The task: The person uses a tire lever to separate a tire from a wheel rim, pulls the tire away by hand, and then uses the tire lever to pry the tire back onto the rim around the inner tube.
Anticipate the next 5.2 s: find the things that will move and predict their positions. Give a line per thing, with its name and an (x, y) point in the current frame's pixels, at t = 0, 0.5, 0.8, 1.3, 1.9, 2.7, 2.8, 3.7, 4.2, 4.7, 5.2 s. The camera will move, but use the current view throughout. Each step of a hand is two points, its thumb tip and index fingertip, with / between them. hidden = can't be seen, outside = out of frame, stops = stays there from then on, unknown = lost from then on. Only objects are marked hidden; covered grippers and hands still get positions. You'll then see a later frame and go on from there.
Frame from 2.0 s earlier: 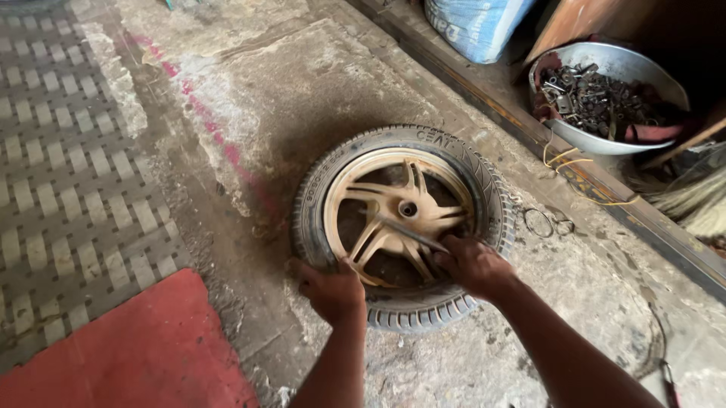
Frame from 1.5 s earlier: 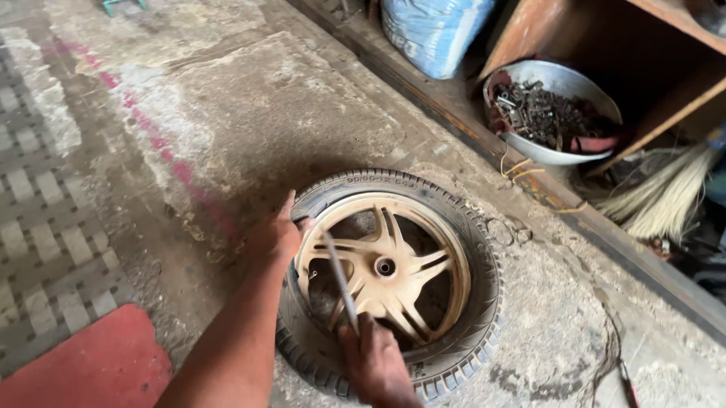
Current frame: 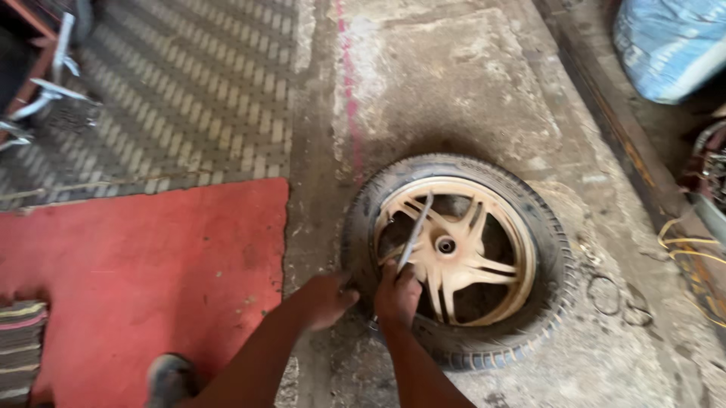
steel tire lever: (408, 247) (409, 242) (405, 234) (437, 246) (431, 235) (429, 224) (427, 224) (414, 243) (416, 245) (414, 244) (317, 141)
left hand: (358, 292)/(348, 274) (372, 233)/(342, 216) (386, 209)/(348, 207) (376, 185)/(356, 190) (373, 181)/(357, 189) (379, 183)/(357, 190) (378, 182)/(357, 189) (369, 185)/(357, 174) (364, 183)/(357, 174) (374, 190)/(359, 185) (361, 183)/(359, 172)
right hand: (393, 258)/(399, 269) (390, 259)/(397, 272) (385, 252)/(397, 263) (445, 264)/(456, 262) (447, 248)/(456, 245) (442, 231)/(447, 227) (444, 231)/(448, 224) (421, 247)/(429, 237) (420, 254)/(429, 251) (418, 261)/(416, 235) (275, 108)/(293, 105)

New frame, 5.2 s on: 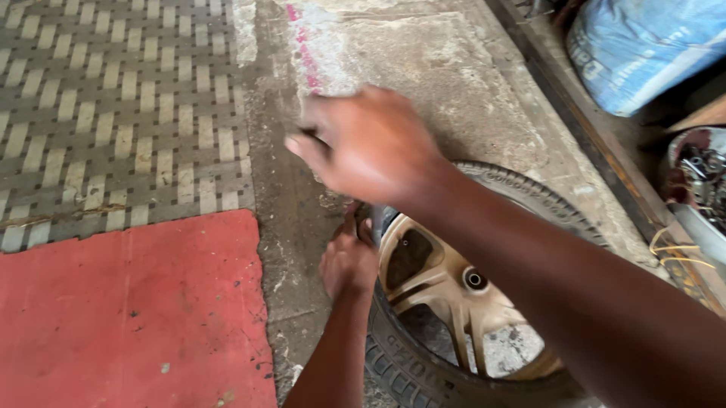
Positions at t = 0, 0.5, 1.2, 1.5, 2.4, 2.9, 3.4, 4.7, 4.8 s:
scooter wheel with black tire and cream rim: (482, 289) (479, 279) (473, 283) (481, 292) (475, 287) (481, 279) (482, 280) (460, 291) (460, 290)
steel tire lever: (352, 187) (323, 157) (408, 162) (380, 192) (391, 161) (366, 168) (377, 171) (632, 178) (634, 124)
left hand: (366, 224)/(355, 207) (345, 237)/(345, 236) (362, 240)/(360, 204) (361, 244)/(364, 204) (357, 237)/(351, 204) (360, 236)/(349, 209) (357, 242)/(353, 202) (385, 244)/(378, 206) (385, 243)/(376, 206)
right hand: (290, 138)/(308, 131) (234, 106)/(264, 108) (380, 99)/(399, 103) (369, 162)/(382, 159) (390, 107)/(381, 102) (342, 76)/(349, 81) (377, 85)/(382, 93) outside/(707, 130) outside/(702, 97)

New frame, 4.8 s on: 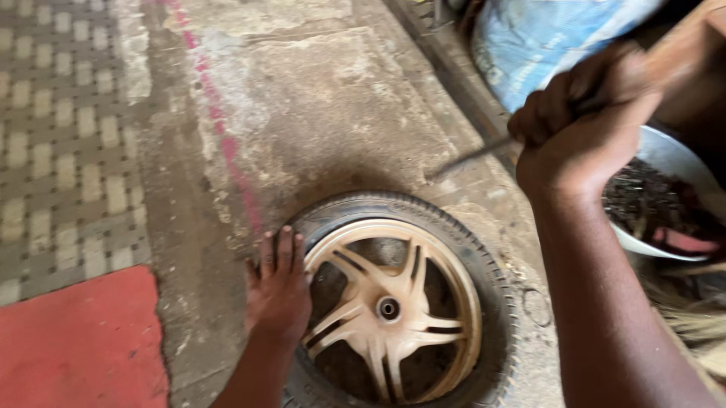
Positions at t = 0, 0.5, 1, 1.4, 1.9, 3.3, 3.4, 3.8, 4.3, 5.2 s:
scooter wheel with black tire and cream rim: (390, 313) (396, 308) (390, 321) (405, 326) outside outside outside outside outside outside
steel tire lever: (508, 141) (426, 154) (473, 211) outside outside outside outside outside outside outside
left hand: (309, 275)/(296, 236) (307, 273)/(296, 233) (309, 276)/(276, 266) (315, 300)/(281, 287) (511, 363)/(485, 273) outside/(383, 345) outside/(334, 330) outside outside/(464, 402) outside/(533, 373)
right hand: (624, 81)/(561, 111) (446, 87)/(422, 120) (484, 188)/(468, 201) (723, 269)/(691, 246) outside outside outside outside outside outside

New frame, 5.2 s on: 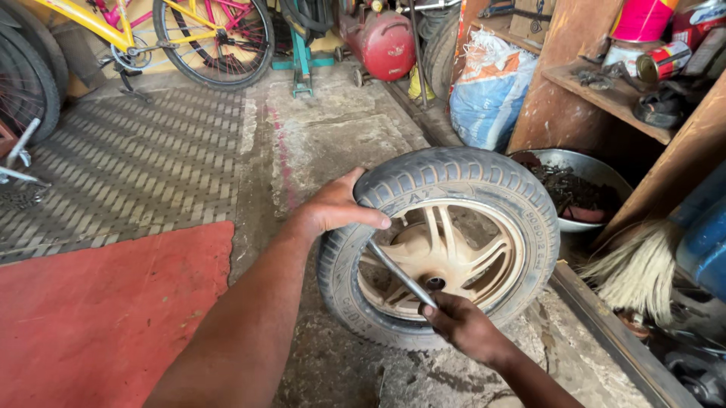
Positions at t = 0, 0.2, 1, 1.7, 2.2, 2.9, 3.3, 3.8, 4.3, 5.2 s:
scooter wheel with black tire and cream rim: (438, 249) (436, 241) (416, 244) (376, 250) (385, 260) (367, 253) stops
steel tire lever: (411, 284) (402, 301) (312, 306) (301, 307) (309, 316) (423, 230) (425, 221) (407, 235) (406, 242) (461, 252)
left hand: (385, 226)/(373, 175) (384, 213)/(366, 172) (378, 205)/(332, 176) (317, 228)/(304, 242) (320, 241)/(294, 243) (322, 253)/(332, 227) (324, 245)/(337, 224) (315, 245)/(339, 225) (326, 245)/(338, 227) (329, 245)/(340, 226)
right hand: (424, 311)/(427, 324) (415, 324)/(398, 324) (303, 298)/(292, 293) (284, 310)/(284, 316) (297, 320)/(296, 323) (441, 224)/(434, 221) (429, 214)/(431, 211) (400, 234)/(408, 221) (406, 240)/(408, 232) (462, 257)/(477, 253)

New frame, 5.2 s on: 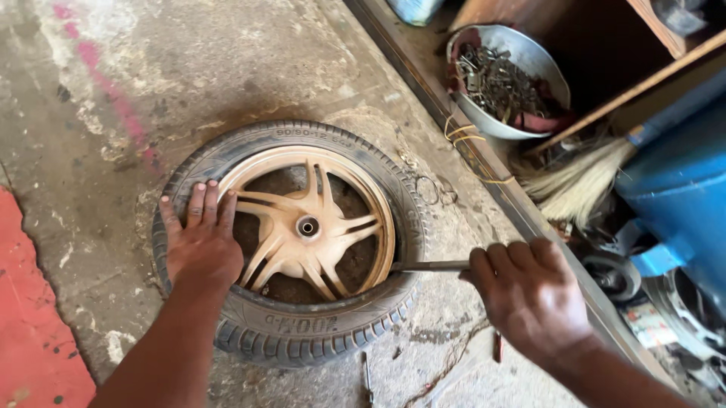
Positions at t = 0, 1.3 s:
steel tire lever: (463, 266) (484, 229)
right hand: (467, 277)/(490, 272) (527, 169)/(525, 167)

